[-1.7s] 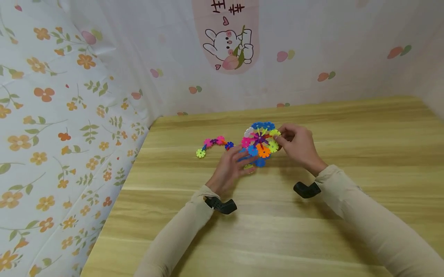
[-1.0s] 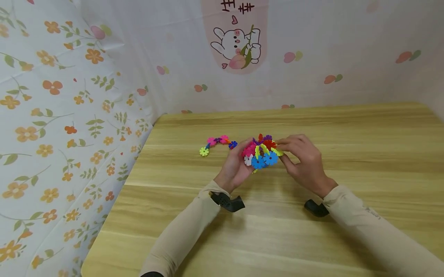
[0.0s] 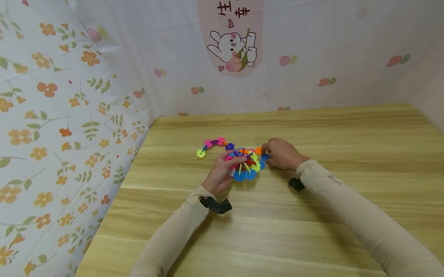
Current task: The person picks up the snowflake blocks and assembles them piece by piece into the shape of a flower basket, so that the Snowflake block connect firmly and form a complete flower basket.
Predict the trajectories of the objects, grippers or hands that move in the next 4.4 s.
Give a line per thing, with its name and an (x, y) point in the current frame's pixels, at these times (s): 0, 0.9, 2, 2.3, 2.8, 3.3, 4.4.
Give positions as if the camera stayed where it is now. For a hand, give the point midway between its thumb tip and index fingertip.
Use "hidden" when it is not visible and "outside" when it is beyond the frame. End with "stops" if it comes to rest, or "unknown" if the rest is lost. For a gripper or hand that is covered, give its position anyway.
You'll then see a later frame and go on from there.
light blue snowflake block: (265, 158) (270, 153) (266, 154) (267, 154) (257, 157) (251, 160) (265, 163)
light blue snowflake block: (262, 165) (262, 165) (262, 165) (262, 165) (262, 165) (261, 163) (266, 150)
left hand: (246, 154) (243, 152) (251, 150) (255, 150) (245, 151) (239, 153) (253, 154)
right hand: (267, 159) (273, 154) (268, 153) (268, 153) (264, 152) (262, 168) (270, 148)

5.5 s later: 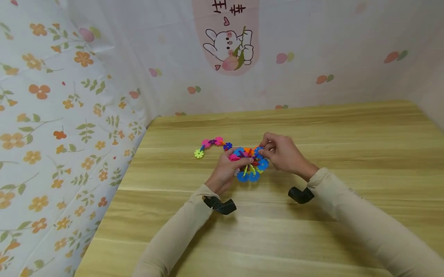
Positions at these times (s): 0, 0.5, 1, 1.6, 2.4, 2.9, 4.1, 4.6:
multicolored snowflake block basket body: (248, 164) (238, 171) (243, 170) (245, 174) (248, 175) (249, 175) (243, 156) (228, 156)
light blue snowflake block: (263, 164) (251, 177) (257, 174) (257, 176) (259, 178) (261, 180) hidden hidden
light blue snowflake block: (259, 153) (251, 164) (257, 162) (259, 165) (262, 167) (264, 169) hidden hidden
orange snowflake block: (258, 149) (259, 149) (260, 149) (268, 153) (258, 155) (258, 157) (256, 148) (240, 152)
left hand: (253, 154) (243, 162) (248, 159) (249, 161) (254, 160) (256, 160) (240, 145) (230, 145)
right hand: (263, 152) (261, 150) (262, 149) (272, 154) (261, 153) (263, 158) (260, 147) (257, 153)

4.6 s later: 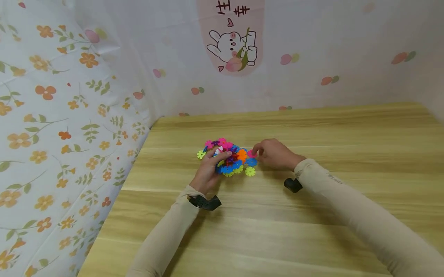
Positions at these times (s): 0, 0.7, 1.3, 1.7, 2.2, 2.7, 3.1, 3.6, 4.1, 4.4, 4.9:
multicolored snowflake block basket body: (230, 159) (234, 162) (242, 164) (245, 165) (247, 163) (252, 160) (240, 155) (230, 151) (235, 155) (238, 158) (248, 166)
orange snowflake block: (242, 155) (246, 162) (254, 165) (257, 166) (260, 164) (266, 162) (252, 155) (242, 151) (248, 156) (250, 161) (259, 171)
light blue snowflake block: (252, 162) (258, 160) (261, 151) (258, 152) (260, 152) (264, 151) (250, 144) (239, 140) (246, 144) (249, 147) (263, 158)
yellow-green snowflake block: (250, 172) (250, 172) (250, 172) (250, 172) (250, 172) (250, 172) (250, 172) (251, 172) (256, 171) (262, 159) (258, 142)
left hand: (232, 149) (237, 152) (240, 151) (246, 151) (250, 150) (258, 148) (241, 143) (233, 141) (235, 142) (240, 146) (254, 150)
right hand: (259, 157) (259, 162) (264, 148) (261, 149) (262, 151) (266, 149) (261, 142) (254, 173) (257, 171) (263, 157) (260, 140)

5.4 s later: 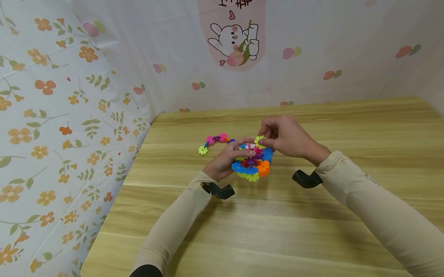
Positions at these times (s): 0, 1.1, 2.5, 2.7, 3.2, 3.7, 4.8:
multicolored snowflake block basket body: (252, 162) (252, 152) (244, 178) (245, 174) (247, 169) (248, 168) (253, 167)
orange snowflake block: (264, 168) (255, 160) (232, 183) (233, 181) (238, 176) (240, 177) (246, 177)
light blue snowflake block: (267, 155) (265, 155) (245, 189) (246, 187) (251, 179) (252, 179) (258, 178)
yellow-green snowflake block: (260, 142) (266, 139) (254, 181) (256, 177) (259, 169) (260, 168) (266, 168)
pink snowflake block: hidden hidden (253, 149) (257, 152) (266, 150) (263, 156) (266, 157)
left hand: (259, 146) (241, 140) (244, 165) (246, 163) (246, 160) (247, 159) (251, 156)
right hand: (263, 142) (267, 134) (257, 150) (262, 150) (269, 149) (266, 155) (267, 157)

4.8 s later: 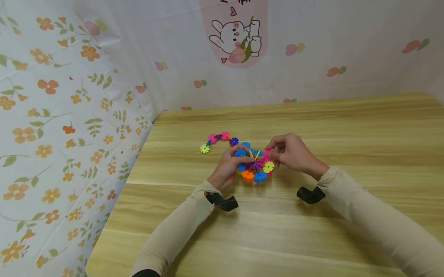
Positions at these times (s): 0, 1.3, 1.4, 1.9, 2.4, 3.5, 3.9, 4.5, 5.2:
multicolored snowflake block basket body: (255, 165) (241, 175) (241, 174) (242, 172) (247, 171) (258, 170) (255, 169) (240, 171) (241, 179)
orange snowflake block: (248, 175) (229, 183) (230, 182) (230, 179) (235, 178) (249, 180) (245, 178) (225, 174) (225, 179)
light blue snowflake block: (260, 177) (241, 188) (242, 187) (243, 184) (248, 184) (261, 183) (257, 183) (231, 182) (230, 190)
yellow-green snowflake block: (268, 167) (251, 181) (252, 180) (253, 177) (258, 176) (271, 177) (268, 176) (242, 183) (242, 191)
pink snowflake block: (268, 155) (256, 169) (257, 169) (257, 165) (263, 165) (273, 165) (271, 165) (252, 176) (253, 184)
light blue snowflake block: hidden (247, 154) (247, 153) (254, 152) (260, 149) (265, 155) (264, 155) (253, 163) (255, 170)
left hand: (253, 155) (242, 164) (242, 164) (243, 161) (249, 159) (259, 158) (254, 153) (237, 155) (237, 163)
right hand: (270, 155) (249, 155) (250, 155) (255, 151) (261, 147) (266, 156) (266, 154) (256, 147) (250, 147)

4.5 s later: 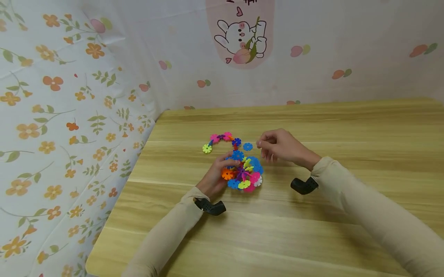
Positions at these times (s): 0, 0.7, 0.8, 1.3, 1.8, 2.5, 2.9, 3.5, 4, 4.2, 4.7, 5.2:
multicolored snowflake block basket body: (242, 172) (243, 180) (245, 180) (250, 176) (252, 175) (255, 173) (258, 171) (260, 168) (267, 165) (272, 161) (284, 151) (284, 152)
orange snowflake block: (228, 175) (227, 180) (230, 180) (234, 176) (236, 177) (239, 175) (243, 173) (244, 169) (252, 166) (256, 160) (270, 148) (269, 149)
light blue snowflake block: (233, 183) (232, 191) (235, 191) (238, 186) (240, 187) (245, 185) (249, 183) (250, 179) (259, 176) (262, 171) (274, 159) (273, 159)
yellow-green snowflake block: (244, 185) (243, 193) (245, 192) (250, 187) (251, 188) (257, 187) (261, 185) (262, 182) (271, 178) (274, 172) (285, 161) (284, 160)
pink snowflake block: (255, 178) (255, 186) (257, 186) (262, 180) (263, 181) (268, 181) (273, 179) (274, 176) (281, 173) (285, 168) (297, 158) (296, 157)
light blue snowflake block: (256, 165) (257, 172) (259, 171) (264, 167) (266, 169) (271, 170) (274, 168) (275, 164) hidden hidden hidden hidden
light blue snowflake block: (248, 146) (251, 147) (253, 149) (261, 148) (263, 157) (264, 157) (267, 156) (268, 153) (277, 152) (281, 148) (294, 140) (293, 141)
left hand: (240, 156) (239, 164) (241, 164) (248, 161) (249, 160) (252, 158) (257, 158) (258, 155) (265, 150) (268, 145) (268, 143) (255, 142)
right hand: (259, 148) (252, 149) (255, 148) (263, 146) (265, 155) (267, 158) (270, 158) (271, 155) (281, 158) (286, 153) (299, 144) (300, 141)

